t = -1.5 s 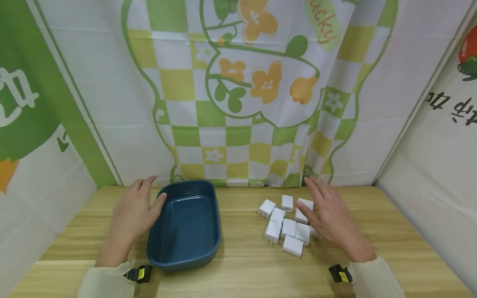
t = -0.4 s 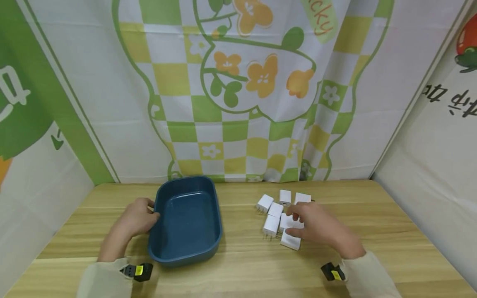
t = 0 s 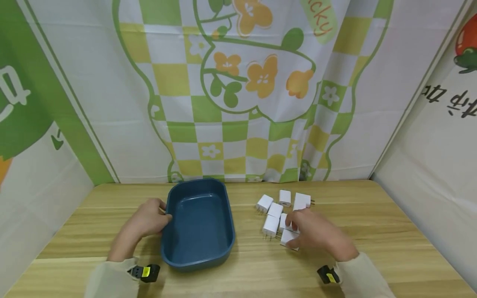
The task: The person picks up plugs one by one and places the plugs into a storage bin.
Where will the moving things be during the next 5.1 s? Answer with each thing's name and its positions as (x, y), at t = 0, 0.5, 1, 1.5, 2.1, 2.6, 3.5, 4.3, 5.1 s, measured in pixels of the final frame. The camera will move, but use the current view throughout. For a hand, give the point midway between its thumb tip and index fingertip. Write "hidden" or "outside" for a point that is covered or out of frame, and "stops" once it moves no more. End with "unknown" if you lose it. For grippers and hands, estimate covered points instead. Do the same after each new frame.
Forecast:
dark blue storage bin: (198, 223) (216, 231) (229, 237) stops
white charger plug: (290, 238) (289, 238) (288, 239) (288, 241) (288, 242) (293, 230) (253, 206) (237, 204) (237, 207)
left hand: (165, 212) (180, 218) (193, 224) stops
right hand: (280, 234) (281, 237) (281, 236) (282, 243) (282, 244) (283, 229) (245, 207) (234, 205) (233, 207)

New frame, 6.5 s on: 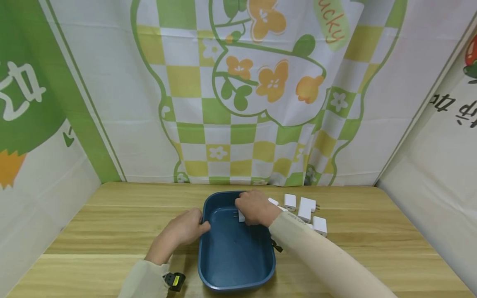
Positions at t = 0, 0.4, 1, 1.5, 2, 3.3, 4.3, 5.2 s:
right hand: (238, 212) (238, 214) (236, 210) (243, 207) (258, 210) (272, 224) (271, 228) (270, 234)

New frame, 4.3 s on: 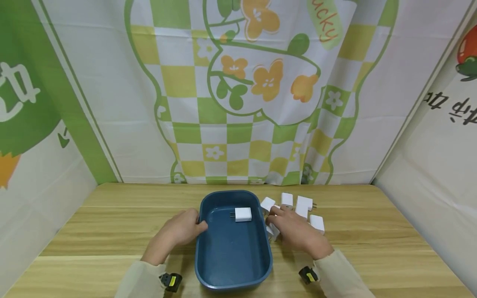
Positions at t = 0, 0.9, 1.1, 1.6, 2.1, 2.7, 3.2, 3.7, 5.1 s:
white charger plug: (273, 231) (273, 236) (274, 235) (276, 229) (280, 219) (273, 214) (256, 223) (245, 224) (242, 227)
right hand: (267, 227) (267, 233) (266, 233) (267, 228) (271, 219) (263, 214) (247, 221) (236, 224) (236, 226)

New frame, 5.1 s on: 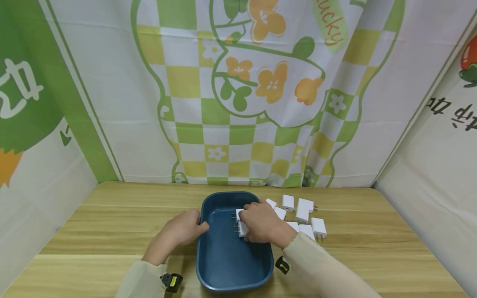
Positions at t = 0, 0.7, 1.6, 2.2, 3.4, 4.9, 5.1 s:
right hand: (238, 227) (238, 230) (236, 226) (235, 225) (245, 225) (279, 215) (283, 222)

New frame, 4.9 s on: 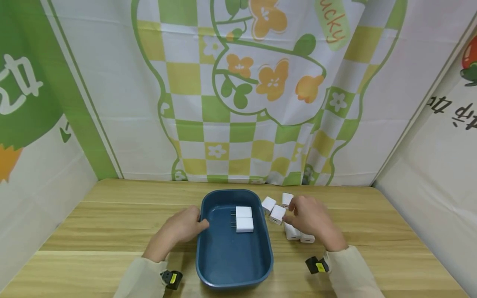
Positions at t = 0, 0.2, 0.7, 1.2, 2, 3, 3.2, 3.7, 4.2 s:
white charger plug: (291, 232) (291, 232) (291, 230) (287, 227) (285, 227) (287, 214) (286, 212) (276, 212) (265, 219)
right hand: (279, 213) (282, 219) (284, 225) (281, 228) (280, 228) (280, 216) (279, 214) (268, 213) (258, 219)

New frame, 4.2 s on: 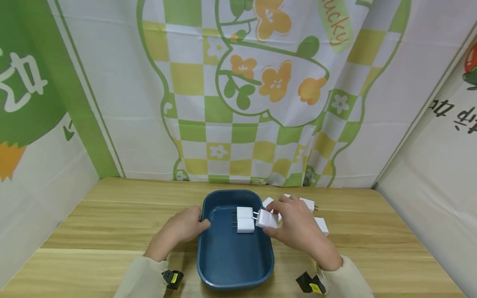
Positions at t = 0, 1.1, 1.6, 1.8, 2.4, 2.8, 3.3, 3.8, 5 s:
white charger plug: (268, 219) (248, 231) (246, 235) stops
right hand: (259, 220) (240, 230) (240, 234) stops

